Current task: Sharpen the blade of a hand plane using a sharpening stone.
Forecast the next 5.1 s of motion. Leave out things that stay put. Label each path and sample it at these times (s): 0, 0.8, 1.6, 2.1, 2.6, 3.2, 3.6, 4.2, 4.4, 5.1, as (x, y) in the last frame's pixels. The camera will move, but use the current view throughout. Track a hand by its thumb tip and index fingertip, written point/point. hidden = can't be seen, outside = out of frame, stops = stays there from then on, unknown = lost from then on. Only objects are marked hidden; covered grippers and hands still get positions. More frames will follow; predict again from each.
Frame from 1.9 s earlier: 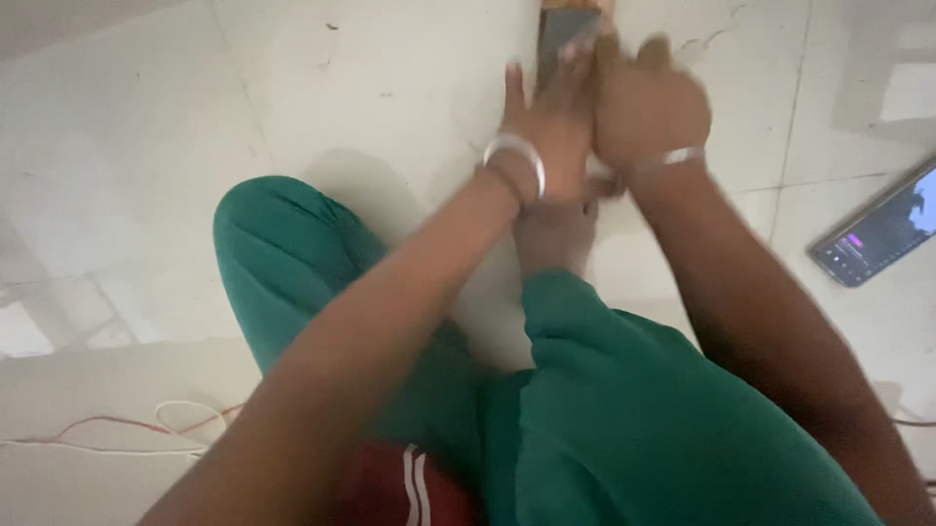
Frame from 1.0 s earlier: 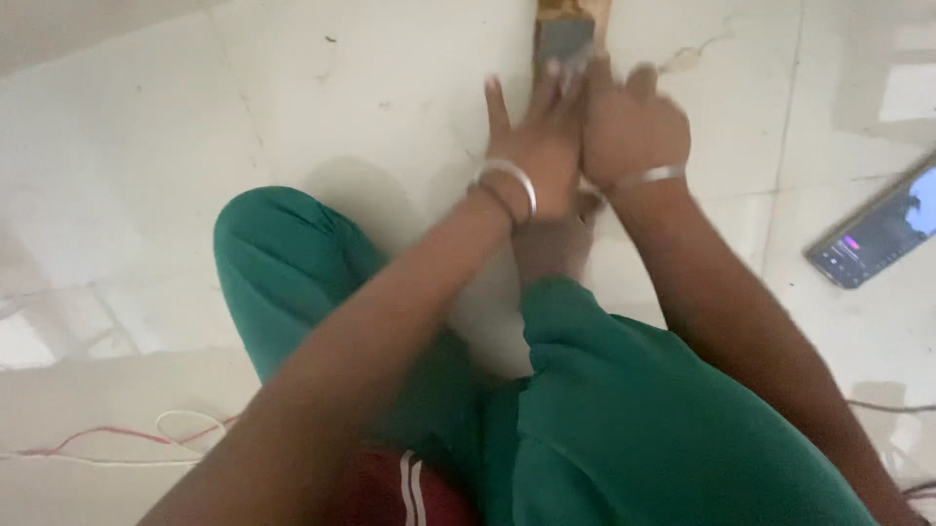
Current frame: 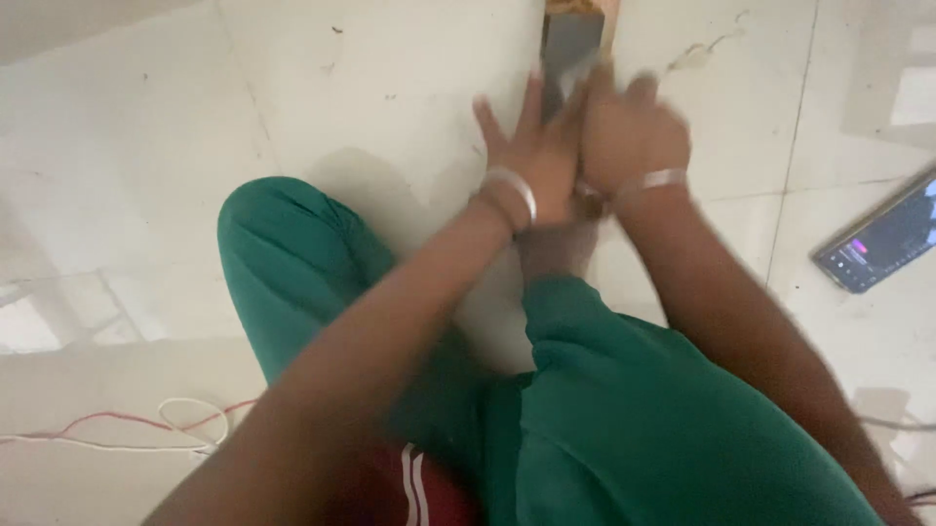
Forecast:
slotted steel plane blade: (589, 95) (581, 123) (581, 82) (570, 106) (568, 129) (571, 92) (557, 144) (553, 122) (572, 26) (575, 91)
left hand: (601, 211)/(598, 96) (582, 231)/(588, 120) (590, 194)/(582, 80) (589, 207)/(573, 101) (595, 244)/(579, 122) (586, 189)/(572, 88) (582, 248)/(563, 131) (577, 226)/(561, 117) (595, 156)/(570, 15) (585, 207)/(573, 93)
right hand: (592, 125)/(611, 68) (577, 146)/(601, 90) (584, 102)/(598, 44) (575, 140)/(583, 69) (573, 151)/(574, 96) (576, 125)/(582, 59) (568, 150)/(573, 95) (561, 143)/(568, 81) (583, 54)/(598, 9) (576, 118)/(587, 54)

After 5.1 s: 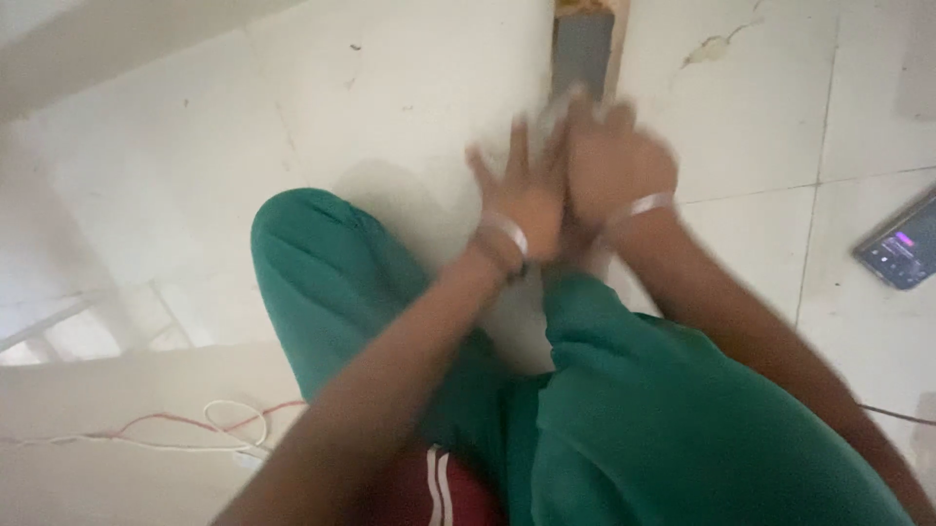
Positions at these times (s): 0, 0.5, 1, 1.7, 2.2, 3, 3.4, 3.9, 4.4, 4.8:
slotted steel plane blade: (579, 126) (602, 188) (593, 191) (600, 187) (600, 182) (599, 185) (601, 187) (602, 191) (604, 193) (614, 199)
left hand: (595, 232)/(577, 127) (588, 268)/(583, 163) (590, 272)/(580, 170) (589, 270)/(591, 167) (595, 256)/(588, 169) (594, 245)/(588, 170) (596, 243)/(589, 170) (600, 243)/(590, 172) (598, 243)/(592, 174) (594, 231)/(593, 166)
right hand: (582, 150)/(588, 91) (666, 196)/(696, 160) (908, 222)/outside (608, 235)/(638, 174) (600, 235)/(638, 162) (605, 224)/(635, 169) (606, 223)/(636, 173) (639, 202)/(650, 189) (667, 179)/(667, 198) (675, 185)/(678, 209)

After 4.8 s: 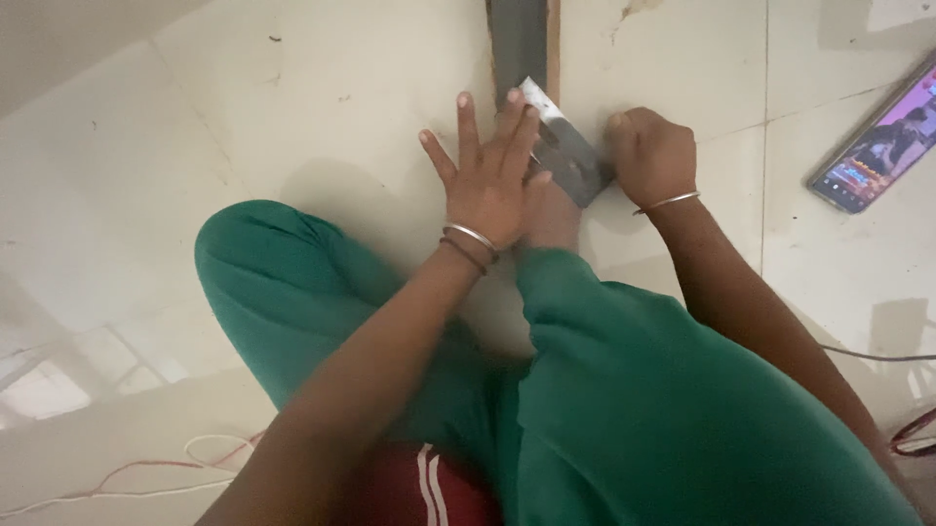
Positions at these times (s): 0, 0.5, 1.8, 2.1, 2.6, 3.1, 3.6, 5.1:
slotted steel plane blade: (560, 143) (557, 144) (555, 113) (656, 43) outside outside outside (565, 28)
left hand: (546, 180)/(532, 111) (436, 145)/(408, 112) (436, 95)/(434, 112) (440, 104)/(437, 119) (448, 101)/(442, 102) (433, 95)/(430, 90) (447, 88)/(437, 75) (537, 120)/(506, 36)
right hand: (619, 118)/(627, 144) (613, 126)/(619, 143) (572, 146)/(591, 116) (669, 70)/(678, 30) (501, 171)/(487, 137) (506, 162)/(492, 118) (514, 166)/(502, 121) (518, 48)/(510, 11)

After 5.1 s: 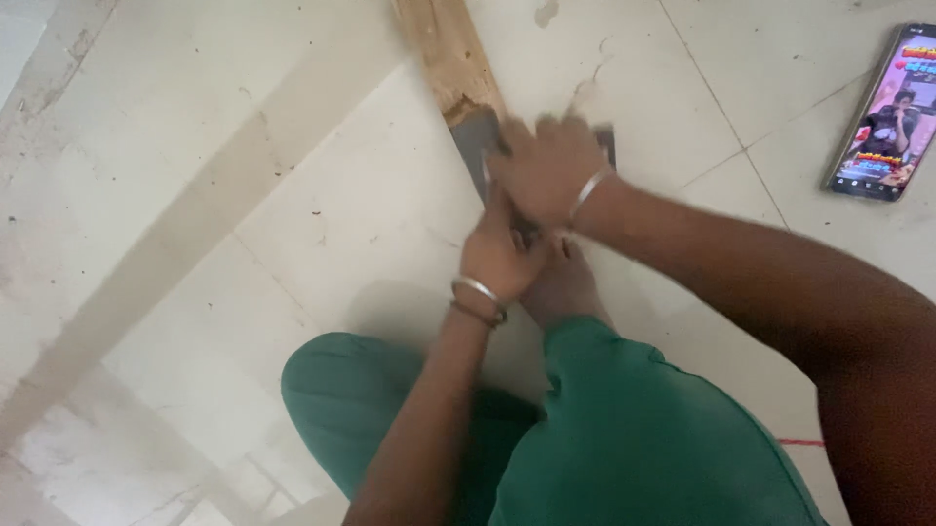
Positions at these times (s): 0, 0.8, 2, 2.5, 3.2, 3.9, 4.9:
slotted steel plane blade: (551, 156) (543, 148) (552, 182) (559, 190) (534, 98) (538, 158) (537, 120)
left hand: (549, 233)/(507, 173) (543, 246)/(510, 183) (564, 273)/(494, 200) (569, 284)/(515, 210) (538, 200)/(493, 135) (546, 254)/(510, 186) (535, 215)/(504, 167)
right hand: (515, 185)/(502, 159) (507, 188)/(510, 178) (514, 213)/(514, 202) (509, 232)/(517, 213) (503, 140)/(507, 116) (502, 191)/(506, 178) (495, 167)/(502, 147)

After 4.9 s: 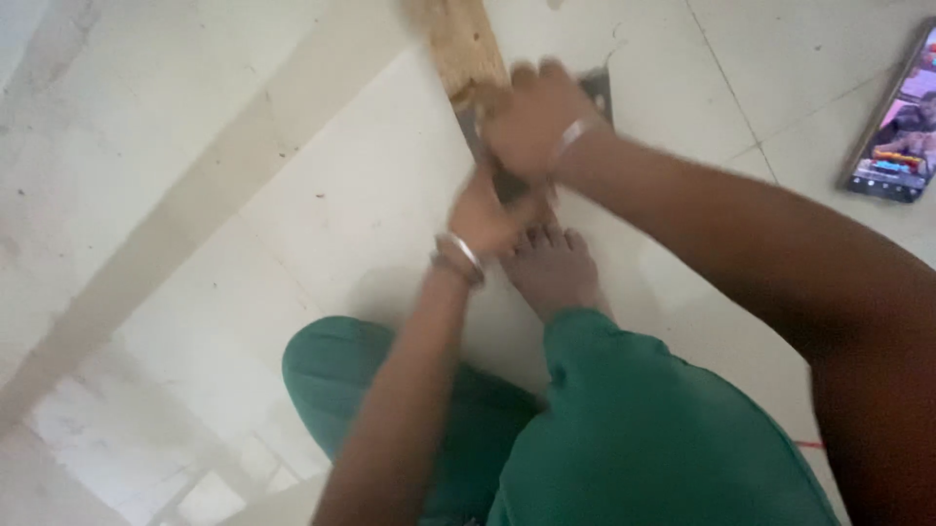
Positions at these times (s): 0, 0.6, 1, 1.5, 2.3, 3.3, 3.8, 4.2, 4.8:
slotted steel plane blade: (546, 107) (542, 147) (525, 80) (537, 55) (565, 178) (561, 184) (556, 152) (536, 97) (543, 95)
left hand: (541, 203)/(511, 155) (540, 229)/(498, 178) (530, 160)/(482, 115) (539, 152)/(509, 121) (571, 261)/(532, 197) (558, 261)/(525, 204) (553, 235)/(526, 205) (540, 179)/(488, 126) (539, 184)/(509, 162)
right hand: (502, 154)/(510, 134) (504, 180)/(507, 168) (513, 139)/(495, 109) (495, 122)/(507, 84) (523, 200)/(528, 193) (517, 211)/(522, 204) (516, 183)/(521, 172) (506, 151)/(505, 126) (503, 133)/(506, 117)

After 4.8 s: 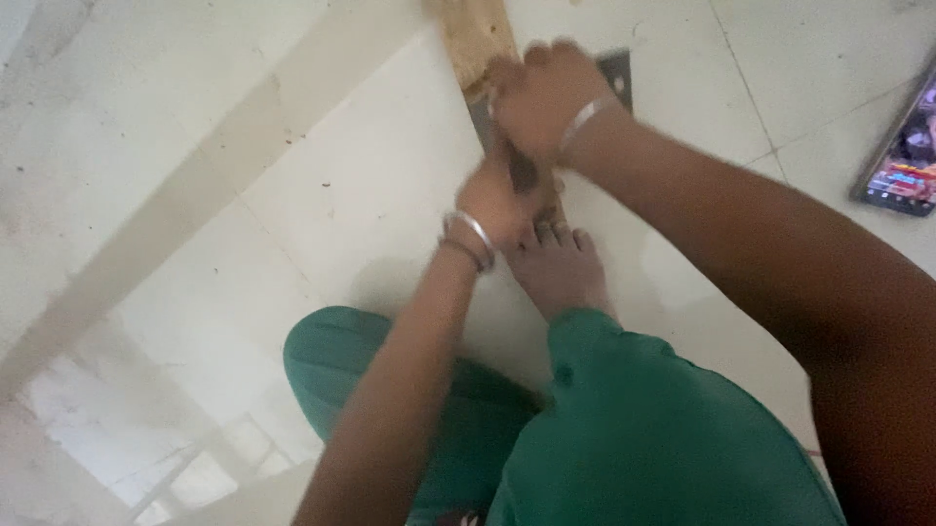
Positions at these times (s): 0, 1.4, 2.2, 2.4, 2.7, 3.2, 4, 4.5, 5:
slotted steel plane blade: (565, 92) (585, 114) (576, 121) (581, 185) (577, 101) (572, 80) (584, 184) (584, 181) (576, 172)
left hand: (555, 184)/(524, 158) (577, 206)/(537, 158) (565, 214)/(529, 173) (575, 265)/(530, 195) (561, 190)/(519, 141) (554, 163)/(515, 114) (578, 256)/(540, 211) (573, 253)/(542, 211) (567, 242)/(533, 195)
right hand: (521, 131)/(525, 113) (539, 145)/(541, 136) (528, 168)/(532, 152) (543, 208)/(542, 194) (533, 133)/(536, 118) (522, 117)/(524, 102) (540, 207)/(533, 179) (542, 211)/(544, 196) (532, 193)/(533, 180)

